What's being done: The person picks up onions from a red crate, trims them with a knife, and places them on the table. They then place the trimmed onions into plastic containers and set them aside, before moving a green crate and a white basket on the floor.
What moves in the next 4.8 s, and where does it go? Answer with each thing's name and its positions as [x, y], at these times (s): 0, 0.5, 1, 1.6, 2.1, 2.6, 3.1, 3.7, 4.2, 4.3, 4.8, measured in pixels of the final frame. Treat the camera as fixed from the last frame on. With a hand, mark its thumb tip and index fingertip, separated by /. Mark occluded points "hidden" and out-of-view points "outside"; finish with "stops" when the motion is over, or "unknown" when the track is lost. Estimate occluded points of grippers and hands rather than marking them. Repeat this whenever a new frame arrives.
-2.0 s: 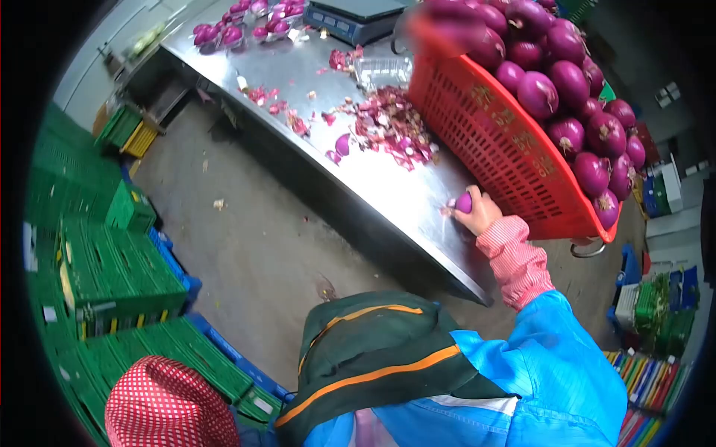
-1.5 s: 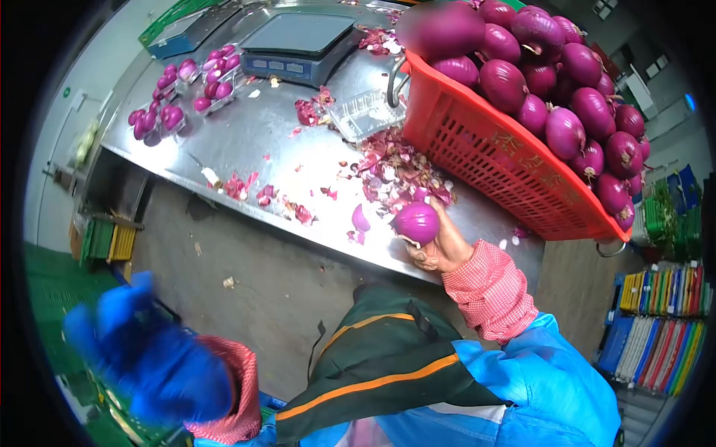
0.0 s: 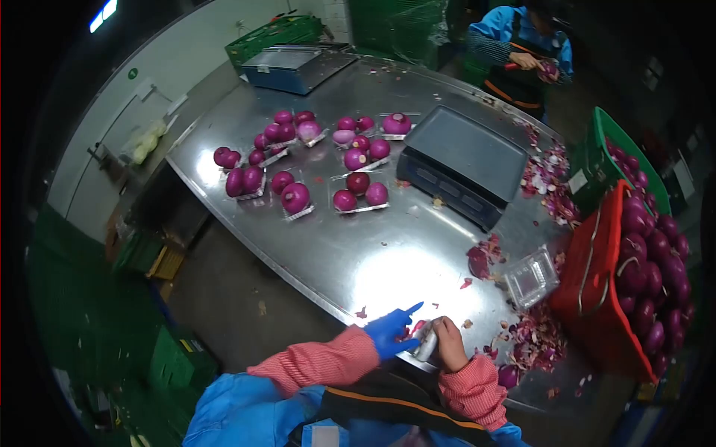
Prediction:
curved knife: [426, 341] [364, 218] [341, 182] [321, 135] [320, 131] [348, 215] [454, 278] [491, 359] [491, 367] [487, 361] [486, 371]
clear tray with two oval onions: [244, 181] [244, 181] [251, 173] [279, 125] [282, 115] [282, 115] [282, 115] [282, 115] [282, 115] [282, 115] hidden
clear tray with three onions: [359, 193] [359, 193] [347, 179] [323, 132] [322, 120] [322, 120] [322, 120] [322, 120] [322, 120] [322, 120] hidden
clear tray with two round onions: [290, 192] [290, 192] [290, 192] [290, 192] [290, 192] [285, 176] [281, 137] [328, 153] [328, 153] [328, 153] hidden
empty clear plastic tray: [529, 278] [529, 278] [529, 278] [529, 278] [529, 278] [529, 278] [529, 278] [540, 269] [533, 264] [535, 262] [495, 268]
left hand: [408, 338]/[412, 303] [261, 216]/[239, 181] [262, 190]/[252, 162] [287, 140]/[281, 114] [284, 161]/[285, 146] [277, 161]/[277, 162] [294, 164]/[296, 154] [534, 299]/[534, 284] [517, 279]/[517, 271] [518, 277]/[518, 268] [469, 298]/[474, 282]
right hand: [433, 321]/[429, 322] [368, 233]/[382, 197] [350, 200]/[362, 166] [329, 146]/[334, 118] [326, 138]/[332, 116] [341, 221]/[351, 221] [443, 288]/[448, 293] [492, 367]/[496, 367] [491, 376]/[495, 377] [486, 371]/[491, 373] [483, 377]/[486, 377]

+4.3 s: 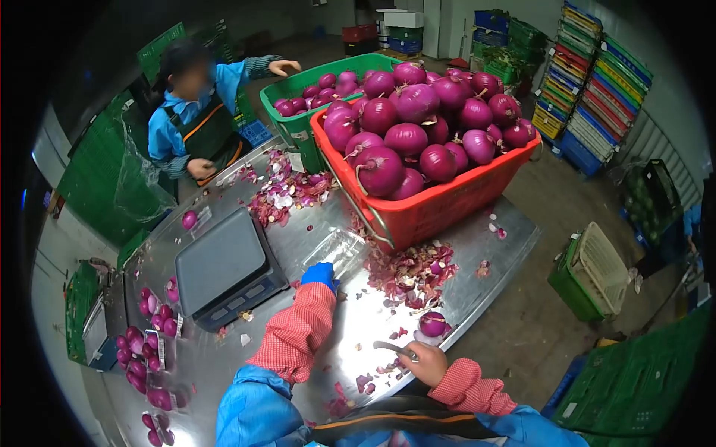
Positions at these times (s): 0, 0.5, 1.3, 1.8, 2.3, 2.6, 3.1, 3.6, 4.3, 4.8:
curved knife: [396, 349] [408, 352] [532, 335] [552, 340] [599, 283] [588, 278] hidden hidden [584, 345] [603, 324]
empty clear plastic tray: [333, 256] [309, 332] stops
white plastic basket: [601, 268] [601, 268] [601, 268] [601, 268] [605, 265] [599, 266] [594, 302] [596, 331] [591, 324] [597, 314]
green plastic crate: [572, 285] [572, 285] [572, 285] [572, 285] [574, 290] [566, 290] [578, 276] [583, 304] [573, 302] [576, 299]
left hand: [337, 282]/[329, 277] [324, 346]/[312, 334] [500, 338]/[509, 328] [521, 336]/[524, 332] [546, 302]/[542, 305] [516, 316]/[513, 317] [518, 324]/[520, 321] [497, 347]/[497, 343] [556, 294]/[557, 277] [543, 297]/[535, 288]
right hand: [401, 358]/[406, 353] [406, 363]/[411, 356] [523, 337]/[526, 332] [546, 347]/[546, 350] [598, 284]/[601, 284] [591, 280]/[592, 280] [588, 326]/[588, 325] [562, 339]/[562, 342] [577, 343]/[572, 347] [594, 323]/[591, 326]

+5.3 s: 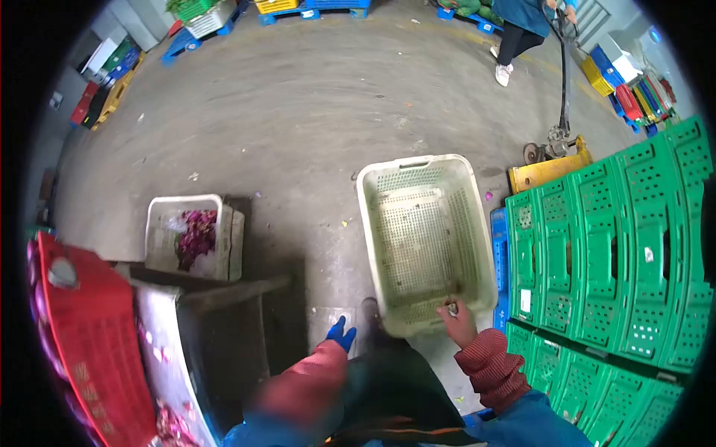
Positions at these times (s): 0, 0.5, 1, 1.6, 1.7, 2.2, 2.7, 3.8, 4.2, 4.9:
curved knife: [453, 299] [350, 434] outside outside outside hidden outside outside outside [426, 397]
white plastic basket: [425, 240] [315, 377] stops
green plastic crate: [399, 242] [373, 291] stops
left hand: [356, 330]/[342, 317] outside unknown
right hand: [438, 308]/[444, 302] [360, 445]/[363, 442] outside outside outside unknown

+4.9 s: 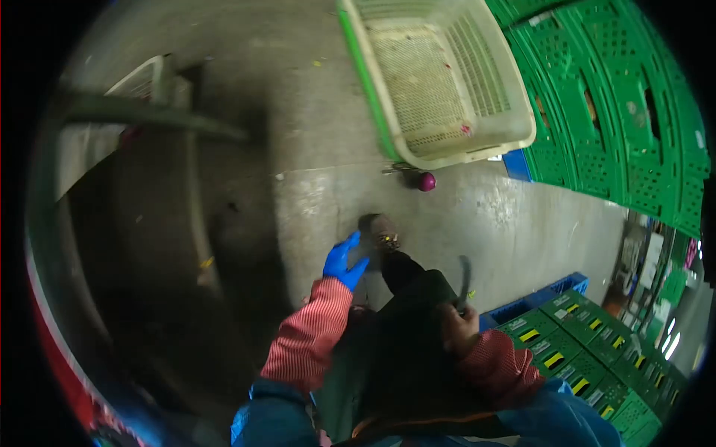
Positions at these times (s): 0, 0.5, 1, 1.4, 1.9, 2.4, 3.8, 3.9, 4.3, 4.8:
curved knife: [463, 285] [501, 273] [471, 262] [483, 257] [527, 270] [481, 385] outside outside outside outside
round red onion: [425, 181] [432, 199] [439, 220] [422, 275] hidden hidden hidden hidden hidden hidden
left hand: [366, 262]/[357, 235] [449, 204]/[450, 187] [416, 202]/[443, 213] [384, 282]/[420, 244] unknown
right hand: [443, 307]/[441, 311] [477, 273]/[474, 272] [457, 269]/[454, 273] [468, 291]/[462, 287] [515, 301]/[513, 302] [491, 406]/[484, 392] outside outside outside outside

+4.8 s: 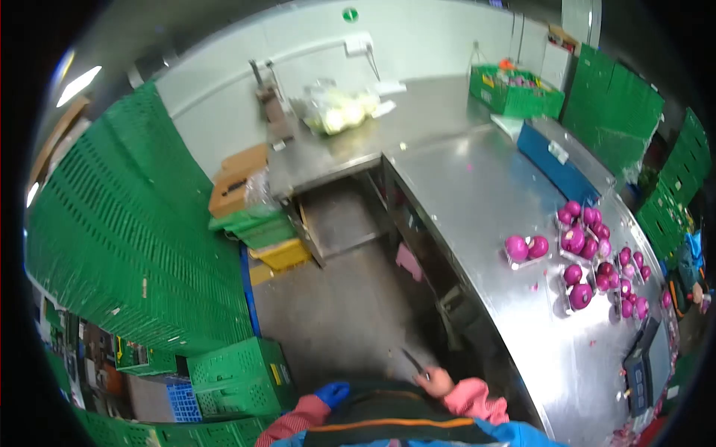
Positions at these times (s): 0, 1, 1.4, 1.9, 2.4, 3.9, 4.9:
curved knife: [416, 365] [444, 342] [453, 340] [429, 379] [421, 403] [481, 419] outside
cream plastic bin: [452, 324] [441, 312] [451, 315] [441, 339] [440, 341] hidden hidden
stack of clear plastic trays: hidden [450, 303] [450, 303] [450, 303] [432, 344] [460, 361] [598, 434]
clear plastic bag: hidden [448, 298] [448, 298] [448, 298] [434, 340] [451, 350] [595, 432]
left hand: [348, 390]/[348, 384] [368, 377]/[370, 373] [368, 377]/[369, 376] [422, 333]/[423, 314] [425, 355]/[428, 357] [444, 366]/[424, 371] [611, 430]/[604, 432]
right hand: [413, 379]/[420, 377] [445, 348]/[454, 340] [454, 347]/[461, 346] [436, 382]/[438, 382] [421, 409]/[424, 410] [468, 425]/[465, 426] outside

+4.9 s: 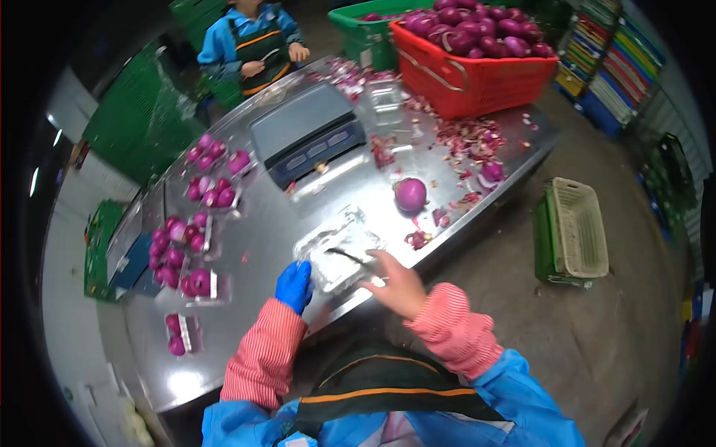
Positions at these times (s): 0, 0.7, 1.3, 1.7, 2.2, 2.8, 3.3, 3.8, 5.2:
curved knife: [356, 261] [323, 202] [339, 198] [382, 192] [335, 182] [284, 198] [352, 163] [350, 166] [406, 47]
stack of clear plastic trays: [337, 250] [320, 239] [351, 234] [344, 243] [305, 253] [316, 246] [336, 236] [338, 234] [343, 249]
clear plastic bag: [333, 255] [319, 248] [343, 234] [333, 259] [315, 261] [321, 259] [338, 221] [348, 214] [379, 101]
left hand: [307, 263]/[308, 275] [316, 266]/[313, 270] [339, 233]/[335, 232] [293, 281]/[289, 282] [294, 282]/[286, 274] [297, 271]/[295, 263] [297, 229]/[301, 222] [313, 205]/[308, 199] [316, 257]/[309, 251]
right hand: [362, 285]/[369, 256] [344, 222]/[351, 210] [371, 202]/[368, 188] [408, 196]/[406, 186] [342, 200]/[346, 184] [307, 199]/[301, 187] [352, 188]/[349, 189] [358, 186]/[356, 192] [397, 72]/[412, 60]

